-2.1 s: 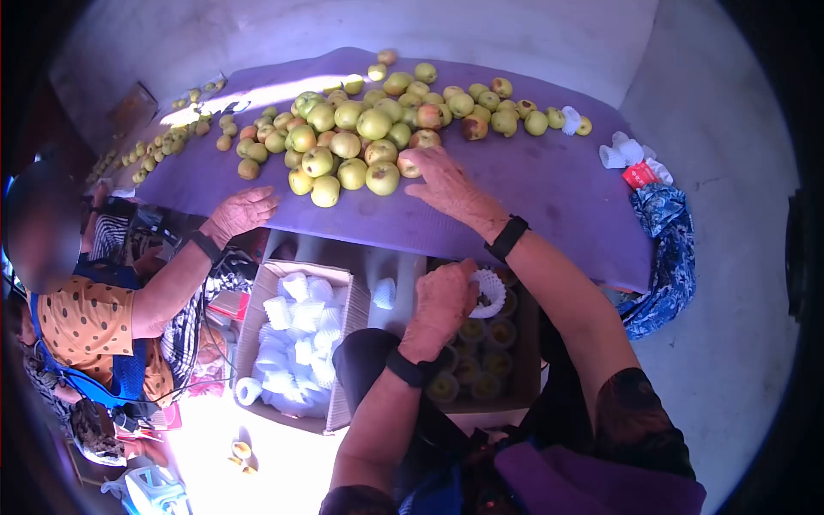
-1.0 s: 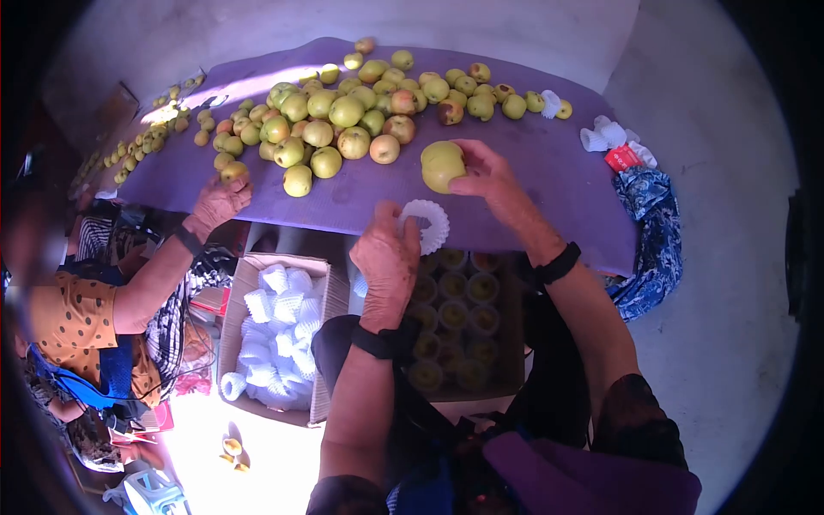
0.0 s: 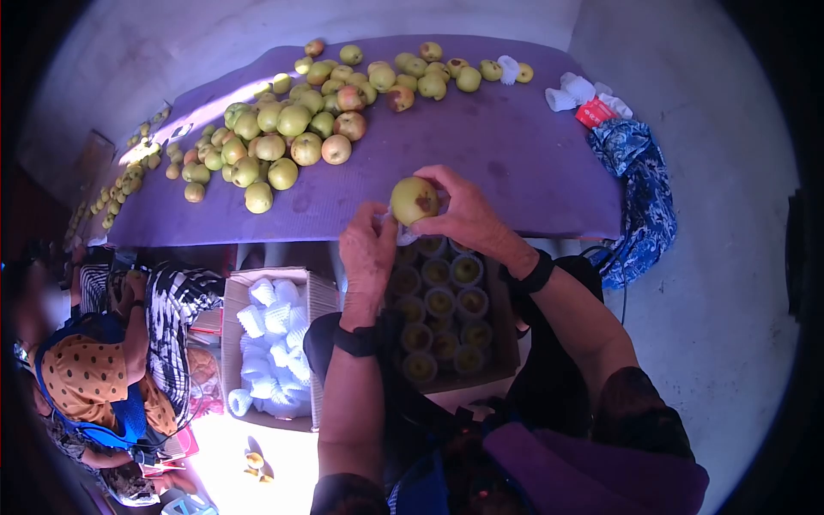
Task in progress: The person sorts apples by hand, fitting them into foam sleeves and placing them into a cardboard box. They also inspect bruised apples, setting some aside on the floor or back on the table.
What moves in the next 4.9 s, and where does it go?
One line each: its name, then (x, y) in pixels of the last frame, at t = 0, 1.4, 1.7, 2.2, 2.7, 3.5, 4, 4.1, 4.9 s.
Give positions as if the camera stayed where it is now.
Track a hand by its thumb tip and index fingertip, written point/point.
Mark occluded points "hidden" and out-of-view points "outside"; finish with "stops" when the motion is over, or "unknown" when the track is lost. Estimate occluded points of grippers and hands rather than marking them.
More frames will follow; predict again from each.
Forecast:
green apple with brown bruise: (413, 201) (398, 216) (399, 218) (402, 206) (405, 211) (416, 217) (424, 211) (423, 216) (411, 227)
white foam net sleeve: (402, 232) (397, 219) (397, 219) (403, 205) (405, 211) (414, 216) (421, 211) (420, 216) (411, 224)
left hand: (390, 216)/(383, 216) (380, 206)/(377, 194) (384, 211)/(378, 199) (374, 200)/(379, 194) (369, 206)/(374, 208) (381, 212)/(384, 217) (392, 217)/(382, 211) (389, 214)/(369, 201) (404, 226)/(395, 203)
right hand: (417, 227)/(420, 183) (423, 198)/(411, 194) (427, 194)/(419, 191) (408, 215)/(412, 174) (401, 241)/(408, 180) (412, 243)/(412, 183) (417, 235)/(423, 174) (418, 239)/(419, 176) (422, 262)/(400, 198)

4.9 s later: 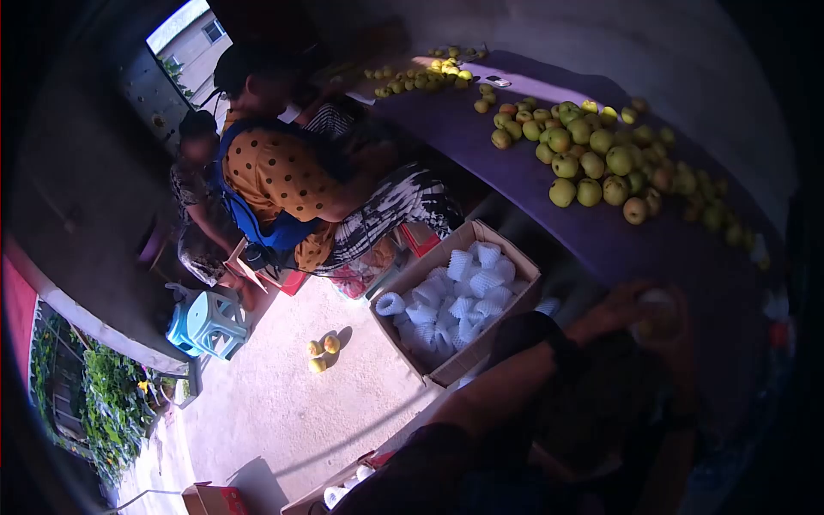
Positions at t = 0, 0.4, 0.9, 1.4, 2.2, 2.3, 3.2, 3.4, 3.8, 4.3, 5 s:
green apple with brown bruise: (658, 315) (652, 300) (653, 300) (650, 298) (654, 308) (656, 310) (662, 374) (610, 404) (579, 411) stops
white foam net sleeve: (658, 313) (653, 296) (654, 296) (652, 294) (656, 304) (657, 306) (658, 370) (608, 404) (578, 411) stops
left hand: (657, 311)/(658, 290) (655, 286)/(656, 275) (656, 293)/(655, 274) (654, 290)/(652, 270) (658, 308)/(658, 275) (659, 308)/(659, 275) (650, 281)/(649, 286) (650, 281)/(650, 281) (654, 295)/(652, 294) (661, 309)/(655, 305) (658, 319)/(652, 313)
right hand: (644, 344)/(663, 289) (667, 318)/(672, 294) (668, 318)/(670, 293) (662, 315)/(669, 289) (660, 318)/(667, 292) (662, 318)/(670, 292) (661, 377)/(664, 356) (608, 407)/(613, 395) (576, 409)/(583, 403) stops

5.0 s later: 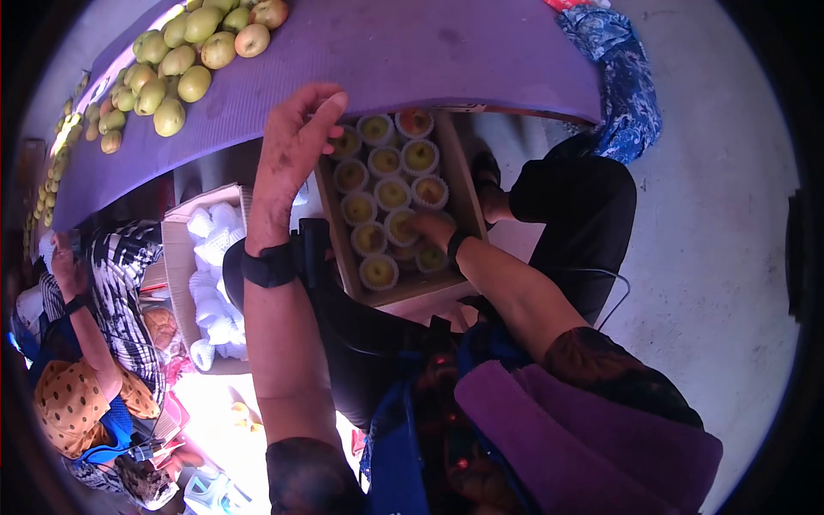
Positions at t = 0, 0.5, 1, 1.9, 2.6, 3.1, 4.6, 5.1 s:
yellow-pink apple: (252, 40) (252, 40) (252, 40) (252, 40) (252, 40) (252, 40) (280, 70) (309, 89)
left hand: (344, 97)/(341, 97) (352, 108)/(347, 102) (354, 118)/(341, 107) (361, 129)/(348, 116) (345, 136)/(331, 122) (249, 92)/(255, 80) (260, 81)/(245, 85) (295, 76)/(300, 71)
right hand: (400, 229)/(402, 221) (402, 228)/(401, 212) (402, 227)/(406, 221) (402, 230)/(411, 219) (397, 226)/(402, 220) (288, 61)/(280, 39) (281, 70)/(285, 54) (313, 88)/(314, 73)

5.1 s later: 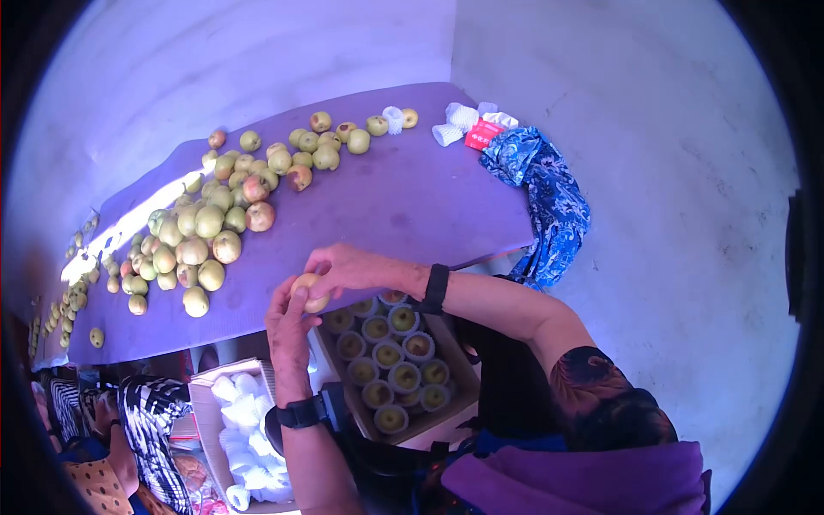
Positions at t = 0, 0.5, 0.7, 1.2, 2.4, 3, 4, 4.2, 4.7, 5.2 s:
yellow-pink apple: (309, 292) (303, 295) (309, 293) (306, 288) (314, 283) (302, 288) (298, 272) (300, 274) (293, 267) (293, 267)
white foam net sleeve: (447, 134) (447, 134) (447, 134) (447, 134) hidden (345, 269) (343, 238) (336, 239) (330, 253) (345, 266)
left hand: (299, 286)/(299, 278) (289, 292)/(290, 285) (294, 292)/(299, 285) (290, 292)/(296, 282) (297, 286)/(304, 276) (289, 291)/(294, 280) (298, 272)/(287, 271) (301, 274)/(285, 266) (290, 268)/(268, 260) (334, 275)/(328, 263)
right hand: (313, 295)/(310, 279) (383, 181)/(386, 163) (412, 159)/(417, 145) (439, 161)/(447, 150) (402, 165)/(398, 149) (355, 259)/(352, 248) (359, 225)/(352, 217) (349, 224)/(344, 216) (343, 240)/(335, 231) (355, 256)/(350, 245)

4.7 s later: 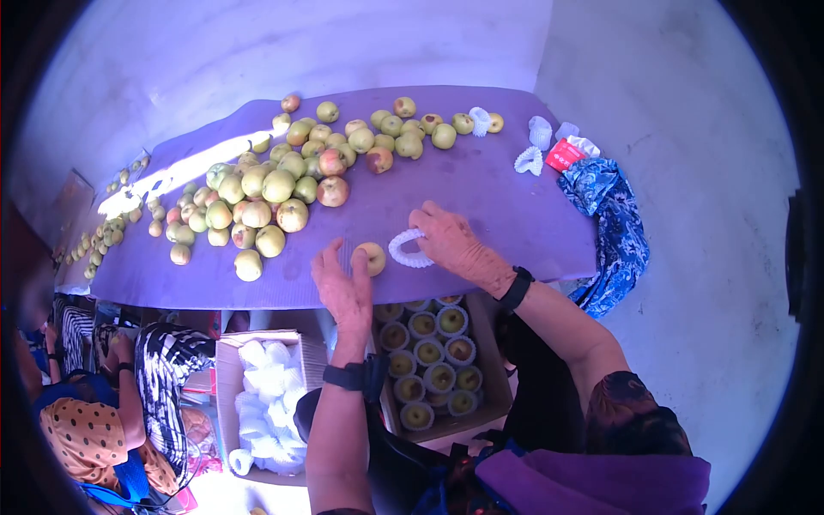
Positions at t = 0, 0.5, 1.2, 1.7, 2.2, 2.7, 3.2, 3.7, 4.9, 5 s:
white foam net sleeve: (411, 248) (429, 267) (456, 311) (450, 304) (454, 303) (444, 291) (423, 269) (412, 247) (434, 275) (430, 269)
yellow-green apple: (443, 135) (443, 135) (443, 135) (443, 135) (445, 138) (455, 155) (453, 227) (427, 275) (436, 275) (430, 270)
left hand: (365, 255)/(342, 241) (411, 271)/(408, 259) (443, 299)/(434, 292) (438, 294)/(433, 286) (441, 295)/(438, 284) (430, 282)/(424, 276) (411, 263)/(397, 261) (405, 261)/(399, 259) (435, 275)/(417, 254) (429, 269)/(416, 251)
right hand: (423, 237)/(418, 226) (438, 258)/(437, 246) (460, 291)/(456, 278) (448, 149)/(457, 117) (439, 139)/(457, 124) (460, 150)/(467, 148) (468, 230)/(449, 208) (439, 278)/(420, 253) (441, 278)/(426, 256) (451, 252)/(435, 232)

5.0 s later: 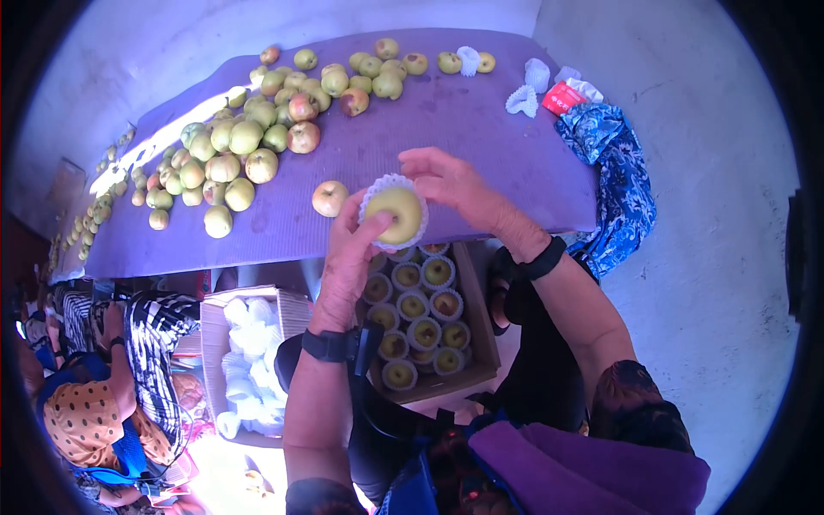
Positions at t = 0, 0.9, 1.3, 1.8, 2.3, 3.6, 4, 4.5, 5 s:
white foam net sleeve: (393, 214) (386, 208) (394, 204) (396, 209) (371, 209) (387, 214) (387, 211) (387, 211) (393, 219)
yellow-green apple: (393, 215) (387, 208) (395, 206) (398, 211) (373, 210) (388, 215) (390, 213) (387, 219) (390, 224)
left hand: (388, 214)/(381, 195) (385, 210)/(374, 191) (360, 199)/(362, 189) (366, 213)/(358, 203) (370, 209)/(354, 183) (390, 222)/(367, 179) (388, 219)/(372, 182) (383, 223)/(346, 177) (377, 214)/(363, 199)
right hand: (414, 193)/(399, 171) (416, 203)/(412, 187) (404, 214)/(401, 161) (407, 216)/(396, 176) (405, 211)/(395, 182) (426, 212)/(406, 190) (413, 214)/(405, 187) (398, 222)/(386, 193) (399, 203)/(394, 178)

